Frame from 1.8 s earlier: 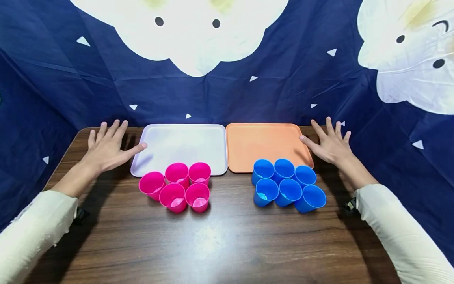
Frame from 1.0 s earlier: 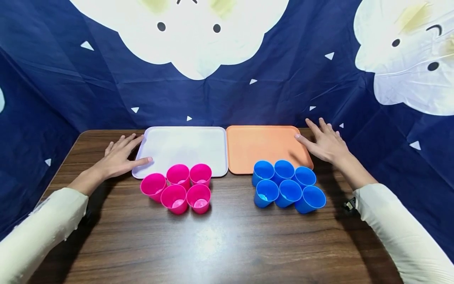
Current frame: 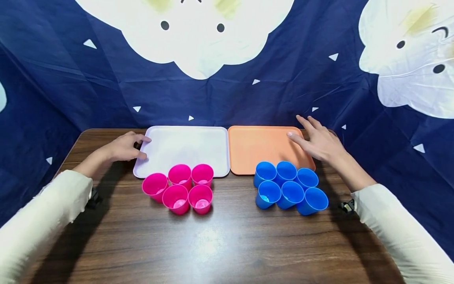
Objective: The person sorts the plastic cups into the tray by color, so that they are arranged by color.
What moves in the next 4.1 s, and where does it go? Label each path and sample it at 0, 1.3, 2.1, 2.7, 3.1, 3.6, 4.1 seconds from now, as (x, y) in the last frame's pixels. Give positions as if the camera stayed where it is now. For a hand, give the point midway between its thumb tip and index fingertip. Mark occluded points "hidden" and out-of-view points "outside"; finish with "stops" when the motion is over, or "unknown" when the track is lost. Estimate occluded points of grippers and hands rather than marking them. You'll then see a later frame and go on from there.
pink plastic cup: (203, 174) (203, 174) (203, 174) (201, 175) (203, 174) (202, 166) (203, 153)
right hand: (288, 124) (230, 145) (202, 169) (195, 178) (197, 176) (197, 164) (197, 149)

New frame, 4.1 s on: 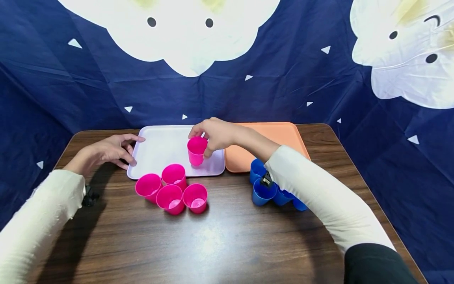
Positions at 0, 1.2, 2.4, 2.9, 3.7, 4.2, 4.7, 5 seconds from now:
pink plastic cup: (197, 151) (193, 129) (190, 127) stops
right hand: (189, 149) (186, 125) (184, 120) (188, 118) (178, 134) (171, 164) (166, 174) (166, 177)

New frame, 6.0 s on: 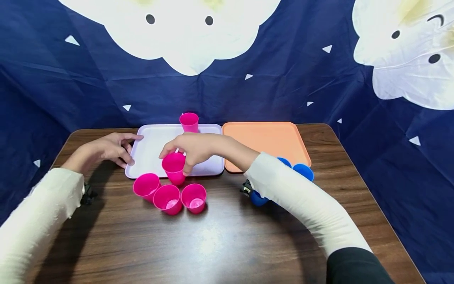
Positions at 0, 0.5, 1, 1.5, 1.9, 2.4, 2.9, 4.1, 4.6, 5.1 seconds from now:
pink plastic cup: (175, 168) (186, 156) (196, 148) (205, 137) (209, 131) (208, 126) stops
right hand: (166, 167) (178, 154) (187, 146) (197, 134) (202, 126) (201, 122) (203, 120) (208, 116) (208, 119) (199, 132)

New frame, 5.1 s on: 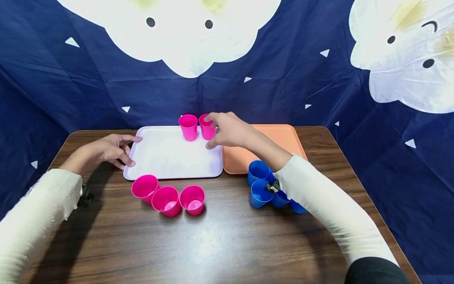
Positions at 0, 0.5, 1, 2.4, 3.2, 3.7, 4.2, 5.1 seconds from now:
pink plastic cup: (192, 200) (192, 200) (192, 200) (190, 198) (192, 175) (191, 162) (190, 154) (188, 143)
right hand: (198, 134) (190, 156) (180, 179) (179, 203) (179, 175) (180, 160) (181, 150) (177, 137)

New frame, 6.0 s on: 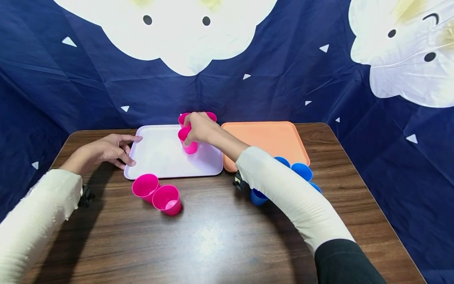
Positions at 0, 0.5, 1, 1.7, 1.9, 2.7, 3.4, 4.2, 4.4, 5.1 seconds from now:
pink plastic cup: (167, 200) (167, 200) (167, 200) (167, 200) (167, 200) (167, 200) (165, 201) (175, 184) (183, 170) (203, 148)
right hand: (178, 136) (179, 137) (177, 139) (162, 160) (158, 167) (152, 195) (155, 205) (165, 181) (173, 167) (194, 145)

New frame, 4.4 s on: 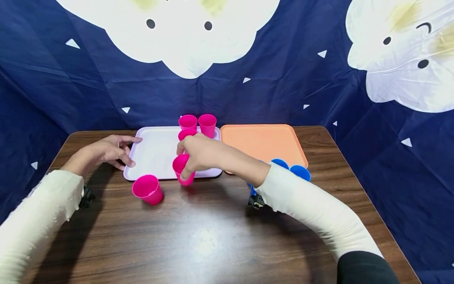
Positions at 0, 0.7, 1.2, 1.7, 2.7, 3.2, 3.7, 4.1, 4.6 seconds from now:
pink plastic cup: (184, 170) (204, 150) (207, 144) (208, 142) stops
right hand: (174, 167) (194, 146) (198, 140) (198, 137) (188, 141) (171, 156) (152, 177) (138, 187) (135, 190)

